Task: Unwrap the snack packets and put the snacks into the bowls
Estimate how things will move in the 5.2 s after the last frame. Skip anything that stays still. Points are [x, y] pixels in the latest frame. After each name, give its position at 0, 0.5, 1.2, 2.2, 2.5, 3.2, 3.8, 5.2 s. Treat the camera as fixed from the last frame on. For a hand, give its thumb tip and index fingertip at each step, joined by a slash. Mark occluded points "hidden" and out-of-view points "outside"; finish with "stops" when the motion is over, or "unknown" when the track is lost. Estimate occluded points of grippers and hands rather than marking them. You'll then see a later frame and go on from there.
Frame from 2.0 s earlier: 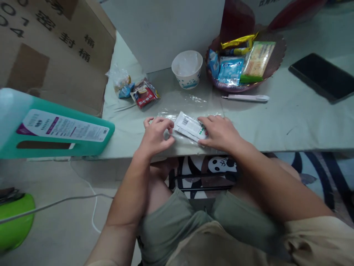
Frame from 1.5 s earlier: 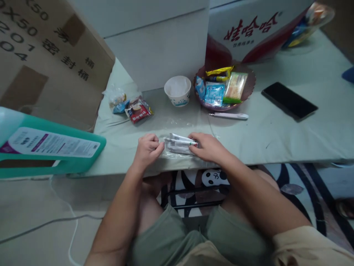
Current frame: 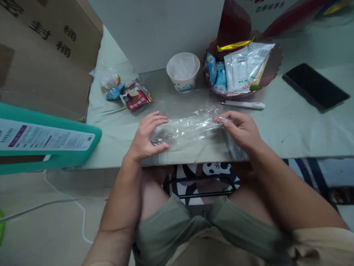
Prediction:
clear plastic wrap: [191, 127] [192, 120] [187, 123] [192, 143] [188, 144] [194, 127] [196, 139] [195, 121]
left hand: [169, 141]/[168, 125] [157, 120]/[152, 120] [148, 117]/[149, 124] [177, 131]/[178, 117] [182, 134]/[179, 110] [184, 126]/[186, 119] [176, 126]/[176, 126] [169, 118]/[166, 110]
right hand: [218, 120]/[216, 124] [213, 133]/[222, 100] [220, 120]/[221, 109] [196, 139]/[195, 109] [196, 144]/[193, 139] [205, 125]/[196, 127] [209, 119]/[211, 100] [204, 126]/[207, 115]

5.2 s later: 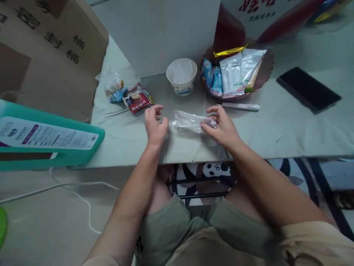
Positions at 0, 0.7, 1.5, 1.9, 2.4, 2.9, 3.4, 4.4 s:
clear plastic wrap: [192, 122] [164, 99] [179, 81] [185, 73] stops
bunch of red, white and yellow snack packets: [138, 99] [138, 99] [138, 99] [138, 99] [141, 96] [143, 104] [175, 113] [190, 143]
clear plastic wrap: [138, 99] [138, 99] hidden hidden [141, 96] [143, 104] [175, 113] [190, 144]
left hand: [168, 119]/[166, 111] [165, 102]/[162, 98] unknown
right hand: [201, 127]/[204, 116] [200, 116]/[197, 119] [199, 120]/[197, 123] [196, 122]/[194, 125] [190, 122]/[189, 126] [188, 123]/[187, 126] [191, 125]/[189, 114] [199, 145]/[200, 135]

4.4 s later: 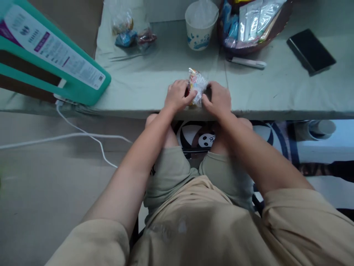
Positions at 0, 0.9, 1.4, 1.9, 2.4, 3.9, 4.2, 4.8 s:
bunch of red, white and yellow snack packets: [196, 86] [193, 87] [195, 84] [200, 86] [199, 87] [199, 85] [204, 85] [203, 75]
clear plastic wrap: [196, 86] [194, 86] [196, 82] [201, 84] [200, 85] [202, 80] [203, 81] [204, 68]
white utility knife: [247, 63] [247, 63] [247, 63] [234, 73] [206, 78] [248, 74] stops
left hand: [196, 91]/[190, 89] [189, 88]/[191, 81] [188, 83]/[183, 72] [196, 88]/[191, 70] [197, 88]/[193, 71] [169, 64]/[171, 76] [168, 61]/[168, 66] [186, 78]/[188, 80]
right hand: [202, 95]/[204, 87] [202, 96]/[203, 86] [242, 75]/[245, 61] [234, 77]/[230, 76] [214, 81]/[207, 82] [232, 82]/[229, 80] [253, 80]/[255, 68] [219, 89]/[216, 76]

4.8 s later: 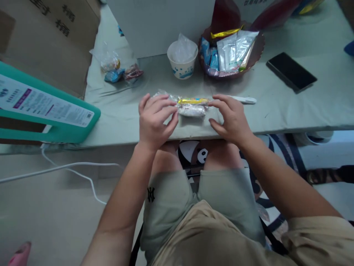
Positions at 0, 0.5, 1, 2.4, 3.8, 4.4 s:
bunch of red, white and yellow snack packets: [192, 107] [193, 116] [188, 114] [226, 46] [225, 54] [225, 54]
clear plastic wrap: [191, 106] [192, 126] [183, 120] [196, 121] [195, 120] [192, 119]
left hand: [175, 114]/[178, 115] [169, 126]/[167, 126] [162, 87]/[165, 92] [159, 93]/[161, 98] [161, 137]/[164, 139] [168, 133]/[163, 124]
right hand: [211, 118]/[206, 106] [213, 134]/[209, 134] [195, 118]/[193, 106] [230, 56]/[234, 41] [234, 133]/[232, 122] [222, 124]/[227, 122]

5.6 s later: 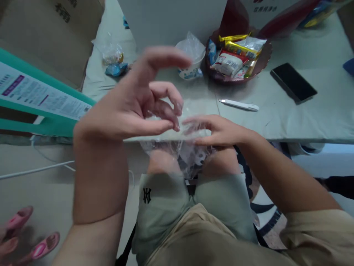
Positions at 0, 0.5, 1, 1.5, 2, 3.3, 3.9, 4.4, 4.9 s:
clear plastic wrap: [185, 137] [192, 115] [194, 123] [191, 128] [189, 121] [190, 111] [180, 88] [191, 58] [190, 56]
left hand: [175, 121]/[178, 63] [178, 115]/[182, 110] [182, 117]/[187, 110] [188, 107]/[177, 121] [181, 117]/[177, 102] [182, 109]/[171, 98] [180, 92]/[180, 92] [182, 69]/[190, 68] [191, 77]/[192, 71]
right hand: [191, 144]/[183, 129] [201, 115]/[196, 107] [203, 122]/[200, 124] [211, 108]/[204, 119] [196, 120]/[199, 114] [200, 119]/[205, 111] [213, 106]/[208, 101] [204, 112]/[201, 113] [203, 114]/[201, 115]

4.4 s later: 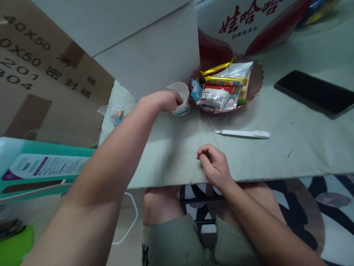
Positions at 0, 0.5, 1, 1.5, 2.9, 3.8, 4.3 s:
white utility knife: [243, 134] [243, 134] [243, 134] [243, 134] [248, 147] [198, 149] [217, 150]
small plastic-wrapped reddish snack bundle: [136, 118] [136, 118] [136, 118] [136, 123] [193, 152] [188, 148] [195, 149]
left hand: [172, 111]/[179, 109] [183, 115]/[182, 110] [162, 147]/[163, 144] [146, 151]/[148, 155] [185, 149]/[183, 137] [196, 160]/[197, 149] [191, 158]/[198, 152]
right hand: [200, 154]/[196, 156] [199, 156]/[196, 158] [182, 154]/[178, 153] [144, 127]/[136, 123] [249, 151]/[248, 147] [199, 152]/[202, 152] [217, 152]/[220, 152]

